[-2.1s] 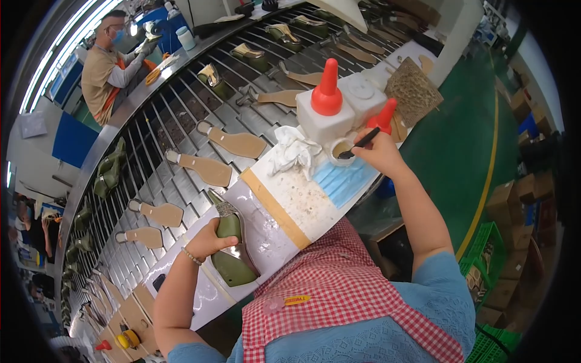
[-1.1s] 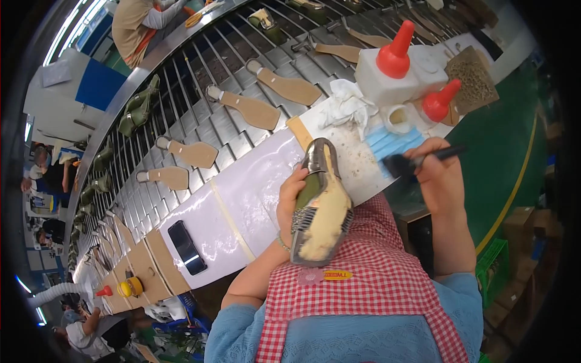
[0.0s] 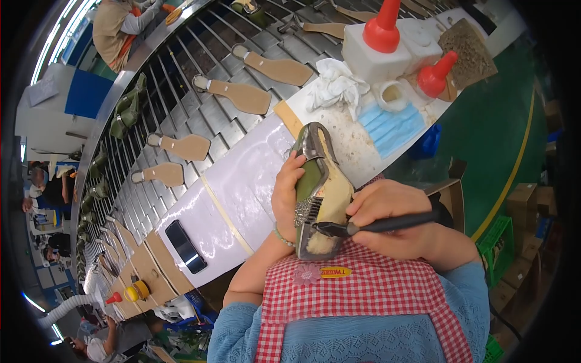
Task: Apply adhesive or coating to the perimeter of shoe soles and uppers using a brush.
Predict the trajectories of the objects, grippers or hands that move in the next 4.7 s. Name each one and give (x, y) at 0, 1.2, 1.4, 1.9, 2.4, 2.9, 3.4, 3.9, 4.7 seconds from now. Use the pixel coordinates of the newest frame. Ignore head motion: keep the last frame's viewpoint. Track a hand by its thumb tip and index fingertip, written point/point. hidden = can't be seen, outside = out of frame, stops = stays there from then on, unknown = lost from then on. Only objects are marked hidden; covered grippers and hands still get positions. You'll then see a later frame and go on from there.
black-handled glue brush: (377, 224) (371, 196) (370, 220) (413, 99) (401, 102) (410, 109) (390, 186) (345, 236) (356, 244)
green and silver shoe upper on last: (322, 192) (314, 196) (314, 198) (286, 199) (277, 200) (261, 199) (292, 198) (301, 212) (274, 206)
left hand: (323, 187)/(302, 171) (299, 239)/(327, 183) (297, 239)/(325, 184) (271, 229)/(291, 187) (259, 227)/(279, 188) (233, 221)/(270, 178) (261, 185)/(301, 176) (279, 206)/(310, 181) (246, 199)/(283, 175)
right hand: (360, 236)/(364, 223) (348, 208)/(353, 194) (346, 230)/(352, 218) (405, 105)/(410, 98) (396, 109)/(400, 102) (414, 102)/(409, 108) (392, 191)/(388, 174) (328, 251)/(328, 238) (341, 263)/(341, 245)

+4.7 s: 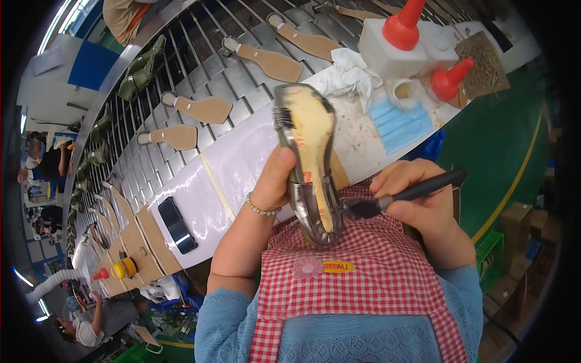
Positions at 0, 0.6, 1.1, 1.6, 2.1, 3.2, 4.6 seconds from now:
black-handled glue brush: (404, 194) (361, 165) (354, 163) (347, 174) (368, 155) (350, 102) (335, 147)
green and silver shoe upper on last: (307, 163) (281, 196) (278, 197) (275, 200) (226, 141) (240, 4) (240, 4)
left hand: (284, 149)/(315, 137) (311, 220)/(287, 173) (311, 226)/(287, 178) (306, 223)/(260, 178) (179, 139)/(203, 116) (210, 26)/(208, 24) (214, 134)/(211, 128)
right hand: (387, 217)/(389, 195) (346, 173)/(347, 160) (336, 166)/(341, 158) (328, 184)/(333, 175) (354, 163)/(356, 150) (341, 112)/(341, 100) (322, 152)/(324, 146)

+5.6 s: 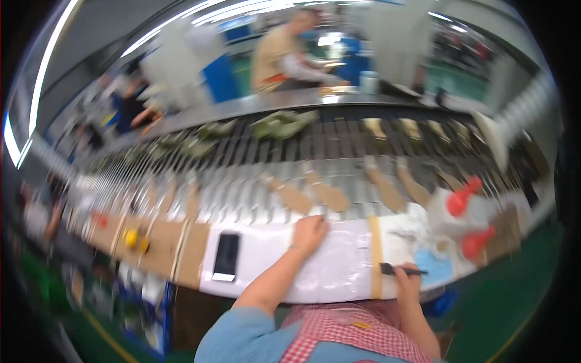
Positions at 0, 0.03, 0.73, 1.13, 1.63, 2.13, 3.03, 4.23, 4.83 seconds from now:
black-handled glue brush: (403, 270) (405, 271) (409, 265) (408, 264) (409, 256) (407, 258) (399, 272) (451, 255) (438, 248)
green and silver shoe upper on last: (277, 130) (277, 130) (277, 130) (277, 130) (277, 130) (277, 130) (277, 130) (311, 209) (318, 238)
left hand: (326, 224)/(322, 220) (328, 223)/(324, 220) (331, 221)/(325, 221) (329, 221)/(323, 221) (333, 220)/(323, 221) (332, 219)/(322, 220) (296, 186)/(295, 175) (299, 191)/(308, 185) (333, 249)/(328, 228)
right hand: (392, 267)/(394, 265) (396, 267)/(398, 265) (408, 263)/(408, 260) (407, 262)/(405, 260) (409, 259)/(405, 261) (408, 259)/(404, 265) (394, 272)/(398, 267) (443, 256)/(449, 252) (435, 253)/(440, 247)

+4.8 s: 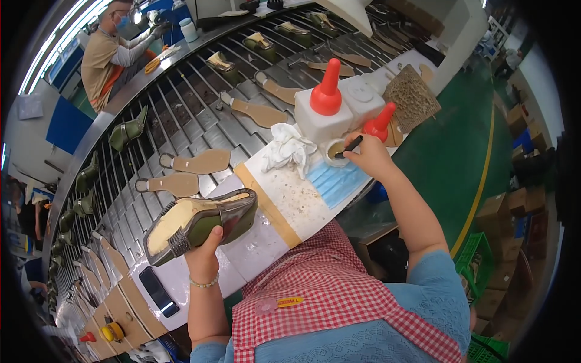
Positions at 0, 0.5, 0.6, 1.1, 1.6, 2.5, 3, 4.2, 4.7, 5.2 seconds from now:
black-handled glue brush: (350, 147) (359, 140) (357, 140) (351, 141) (344, 148) (361, 149) (372, 149) (291, 285) (287, 229) (279, 269)
green and silver shoe upper on last: (202, 226) (214, 236) (213, 236) (214, 240) (219, 244) (225, 254) (253, 259) (259, 264) (230, 249) (250, 260)
left hand: (220, 229)/(202, 209) (243, 232)/(213, 206) (243, 232)/(215, 206) (244, 237)/(217, 209) (246, 239)/(217, 212) (254, 252)/(211, 223) (273, 258)/(226, 229) (276, 264)/(231, 243) (225, 276)/(225, 234) (248, 293)/(255, 252)
right hand: (348, 154)/(351, 145) (352, 149)/(355, 140) (351, 148)/(355, 140) (344, 148)/(350, 141) (342, 154)/(344, 146) (362, 144)/(360, 145) (380, 151)/(373, 146) (276, 290)/(277, 281) (296, 225)/(289, 221) (263, 276)/(265, 264)

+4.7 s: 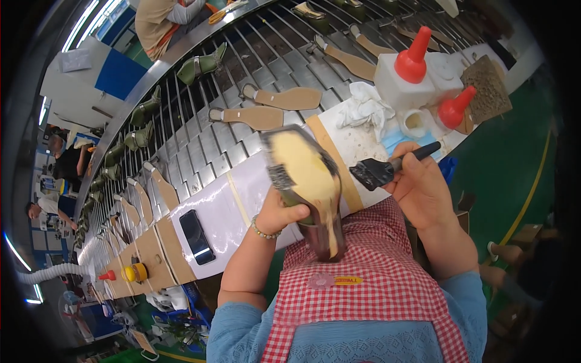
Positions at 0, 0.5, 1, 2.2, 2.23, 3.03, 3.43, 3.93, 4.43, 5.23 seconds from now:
black-handled glue brush: (397, 163) (383, 204) (388, 206) (432, 129) (432, 129) (370, 241) (370, 236) (368, 259) (375, 202) (334, 219)
green and silver shoe upper on last: (309, 189) (330, 202) (335, 205) (295, 208) (294, 207) (315, 210) (315, 217) (311, 218) (274, 226) (279, 241)
left hand: (308, 212)/(311, 170) (330, 233)/(342, 192) (333, 236)/(347, 196) (288, 225)/(297, 192) (285, 225)/(295, 191) (303, 191)/(321, 182) (306, 202)/(320, 188) (301, 198)/(316, 187) (298, 244)/(283, 204) (301, 263)/(265, 223)
right hand: (408, 159)/(398, 156) (363, 210)/(371, 195) (369, 217)/(376, 201) (435, 125)/(433, 125) (435, 124)/(432, 126) (358, 255)/(358, 240) (352, 248)/(355, 235) (351, 275)/(354, 262) (367, 205)/(369, 194) (316, 221)/(321, 214)

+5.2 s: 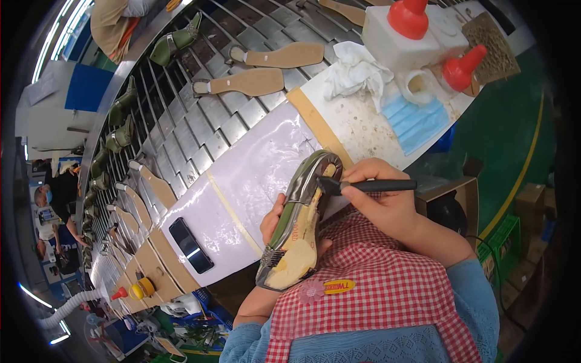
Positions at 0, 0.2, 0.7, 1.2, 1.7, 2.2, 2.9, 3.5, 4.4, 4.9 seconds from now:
black-handled glue brush: (368, 186) (361, 197) (387, 166) (390, 110) (377, 80) (365, 85) (445, 79) (432, 85) (455, 168) (397, 236)
green and silver shoe upper on last: (300, 221) (299, 219) (232, 161) outside outside stops
green and silver shoe upper on last: (175, 41) (175, 41) (175, 41) (175, 41) (171, 38) (187, 41) (182, 152) (238, 170) (327, 197) (324, 207)
left hand: (330, 241)/(281, 202) (328, 239)/(282, 201) (199, 159)/(209, 139) outside (210, 20)/(204, 7) (185, 59)/(173, 43) (147, 170)/(153, 141) (275, 179)/(239, 146) (310, 185)/(299, 163) (329, 201)/(302, 186)
right hand: (346, 191)/(352, 182) (341, 205)/(345, 194) (376, 176)/(377, 160) (382, 123)/(380, 108) (372, 83)/(374, 79) (360, 95)/(354, 85) (438, 86)/(444, 78) (426, 95)/(429, 86) (456, 172)/(449, 150) (372, 245)/(378, 229)

